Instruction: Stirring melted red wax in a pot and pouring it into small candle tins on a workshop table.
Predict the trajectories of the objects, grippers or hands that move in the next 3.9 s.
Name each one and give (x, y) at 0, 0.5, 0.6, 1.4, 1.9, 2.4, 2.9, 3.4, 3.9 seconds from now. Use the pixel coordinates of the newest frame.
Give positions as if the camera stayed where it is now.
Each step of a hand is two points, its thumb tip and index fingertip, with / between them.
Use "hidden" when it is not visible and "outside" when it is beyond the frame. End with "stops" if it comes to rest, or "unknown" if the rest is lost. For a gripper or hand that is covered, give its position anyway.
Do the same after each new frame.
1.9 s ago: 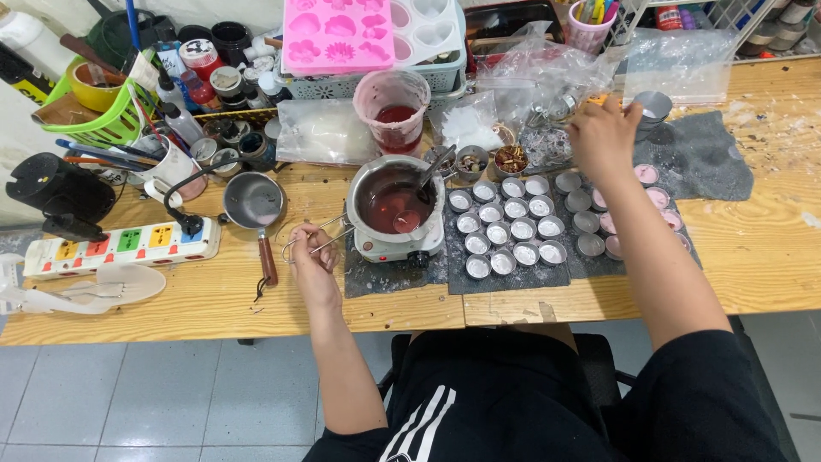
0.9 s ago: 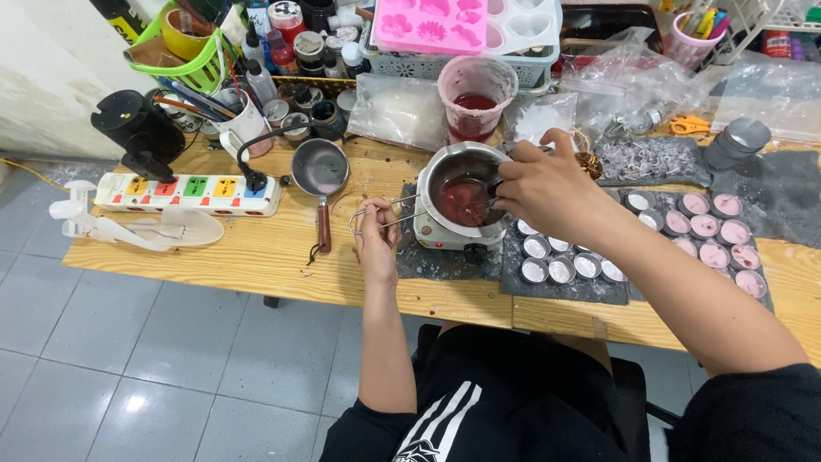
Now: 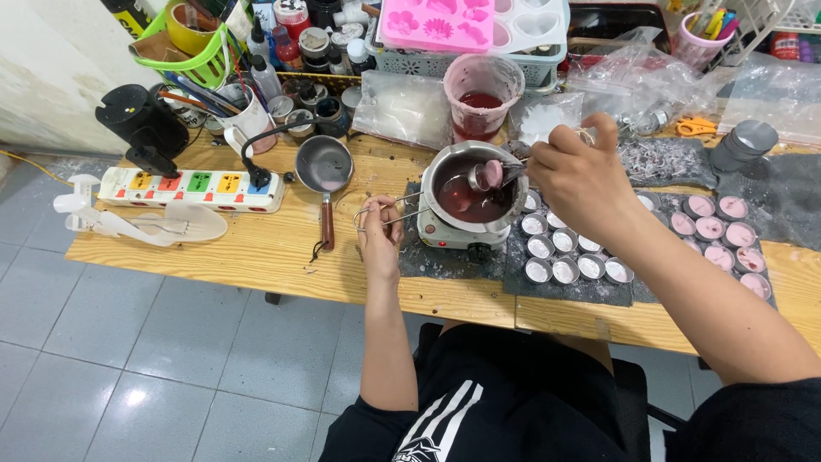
metal tweezers: (526, 163) (510, 182) (507, 183) (544, 196) (543, 198) (540, 191) (536, 209) (607, 222) (705, 197)
small round candle tin: (486, 176) (465, 182) (463, 181) (505, 188) (507, 176) (509, 172) (502, 182) (576, 184) (684, 185)
left hand: (372, 203)/(390, 204) (372, 203)/(391, 203) (371, 202)/(390, 203) (371, 201)/(389, 201) (377, 208)/(392, 207) (386, 218)/(397, 215) (389, 224)/(397, 218) (391, 227)/(400, 223) (396, 235)/(407, 231)
right hand: (543, 172)/(541, 176) (510, 208)/(517, 205) (505, 202)/(510, 192) (560, 208)/(558, 207) (562, 209)/(557, 208) (562, 208)/(556, 206) (553, 216)/(546, 216) (613, 235)/(615, 231) (711, 200)/(716, 205)

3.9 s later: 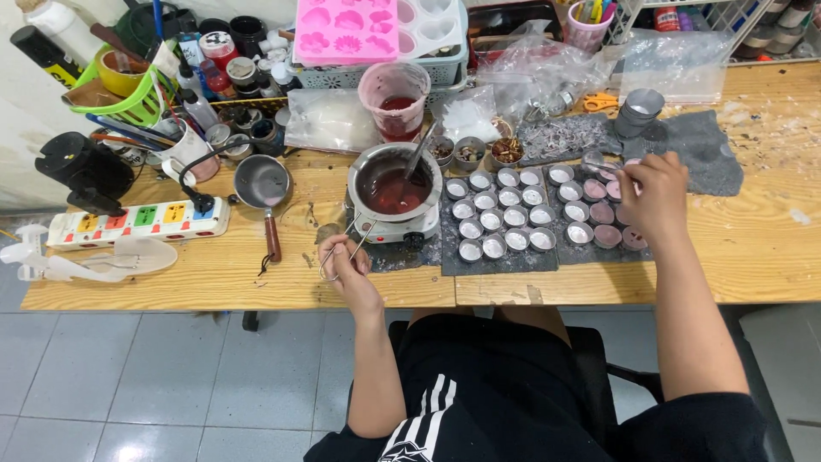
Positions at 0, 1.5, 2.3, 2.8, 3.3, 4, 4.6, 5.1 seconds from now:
metal spoon: (419, 151) (419, 151) (394, 160) (402, 157) (399, 158) (398, 165) (413, 172) (422, 167)
metal tweezers: (616, 169) (515, 208) hidden hidden hidden hidden hidden hidden
small round candle tin: (593, 162) (592, 180) stops
left hand: (338, 246)/(348, 240) (310, 223)/(328, 222) (314, 222)/(331, 221) (314, 222)/(330, 220) (314, 221)/(331, 220) (321, 219)/(330, 209) (345, 223)/(291, 190) (340, 225)/(326, 185)
right hand: (620, 171)/(625, 175) (494, 204)/(498, 179) (419, 169)/(416, 166) (434, 166)/(431, 161) (425, 172)/(423, 169) (421, 182)/(418, 177) (428, 180)/(425, 178) (433, 175)/(430, 172)

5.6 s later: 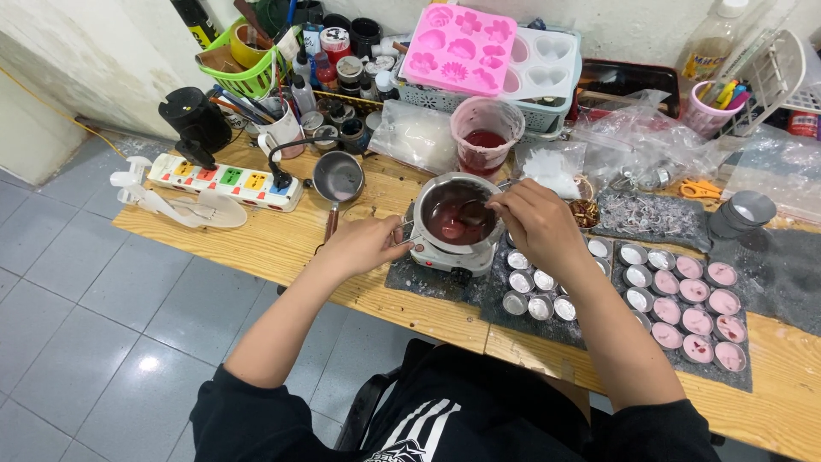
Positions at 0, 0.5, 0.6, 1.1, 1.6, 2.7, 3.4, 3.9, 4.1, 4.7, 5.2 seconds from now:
metal spoon: (485, 203) (484, 200) (480, 201) (473, 212) (476, 218) (489, 209) (486, 199) (486, 205) (481, 196) (480, 205) (484, 224)
right hand: (494, 207)/(494, 203) (492, 206)/(494, 203) (490, 209)/(491, 205) (488, 219)/(483, 213) (493, 224)/(486, 217) (511, 189)/(500, 196) (501, 204)/(500, 199) (522, 180)/(509, 191) (517, 185)/(506, 186) (506, 191)/(497, 192) (511, 225)/(509, 206)

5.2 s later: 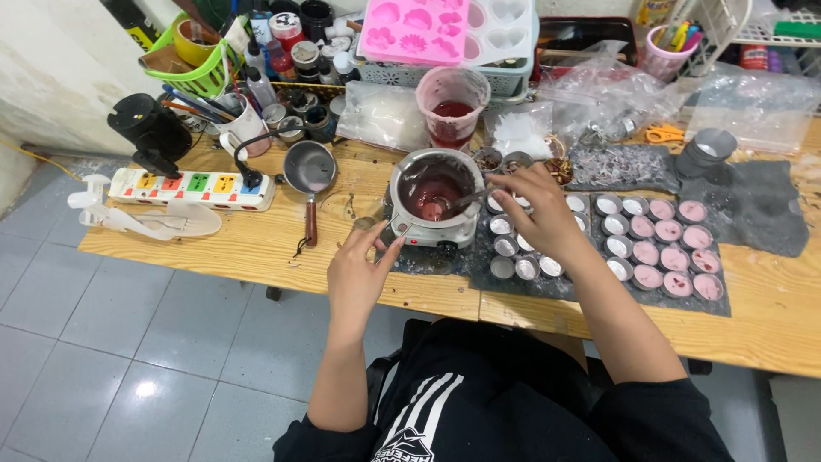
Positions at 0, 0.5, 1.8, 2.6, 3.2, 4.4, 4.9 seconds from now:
metal spoon: (468, 200) (479, 199) (479, 199) (479, 199) (479, 199) (479, 199) (460, 174)
metal tweezers: (539, 243) (539, 243) (706, 234) (621, 190) (491, 158) hidden (540, 243)
small candle tin with pink wax: (643, 227) (643, 227) (644, 224) (535, 175) (457, 198) stops
right hand: (495, 197)/(490, 178) (566, 235)/(576, 230) (699, 222)/(710, 230) (606, 179)/(635, 172) (484, 162)/(494, 149) (493, 234)/(495, 198) (490, 159)/(476, 161)

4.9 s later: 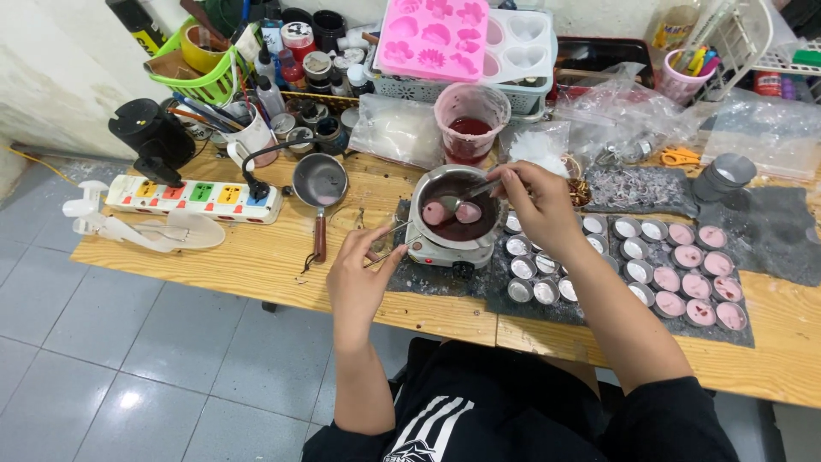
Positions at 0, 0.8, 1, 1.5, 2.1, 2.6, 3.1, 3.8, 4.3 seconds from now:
metal spoon: (478, 190) (498, 200) (503, 197) (486, 186) (489, 200) (488, 197) (488, 195) (482, 203) (487, 202)
small candle tin with pink wax: (468, 212) (453, 199) (450, 206) (470, 215) (475, 211) (476, 208) (475, 202) (462, 204) (464, 216)
right hand: (506, 174)/(491, 176) (512, 181)/(505, 185) (525, 162)/(513, 172) (504, 188)/(498, 186) (502, 202)/(500, 198) stops

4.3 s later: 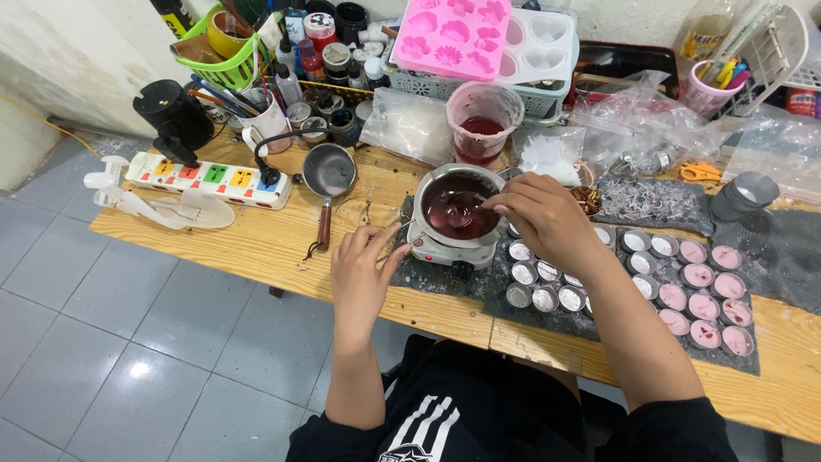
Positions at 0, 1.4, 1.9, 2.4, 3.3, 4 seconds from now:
metal spoon: (478, 203) (475, 213) (476, 208) (483, 204) (492, 190) (489, 184)
right hand: (496, 210)/(491, 205) (495, 217)/(486, 209) (498, 216)/(489, 209) (504, 211)/(496, 205) (510, 194)/(507, 191) (521, 178)/(510, 178)

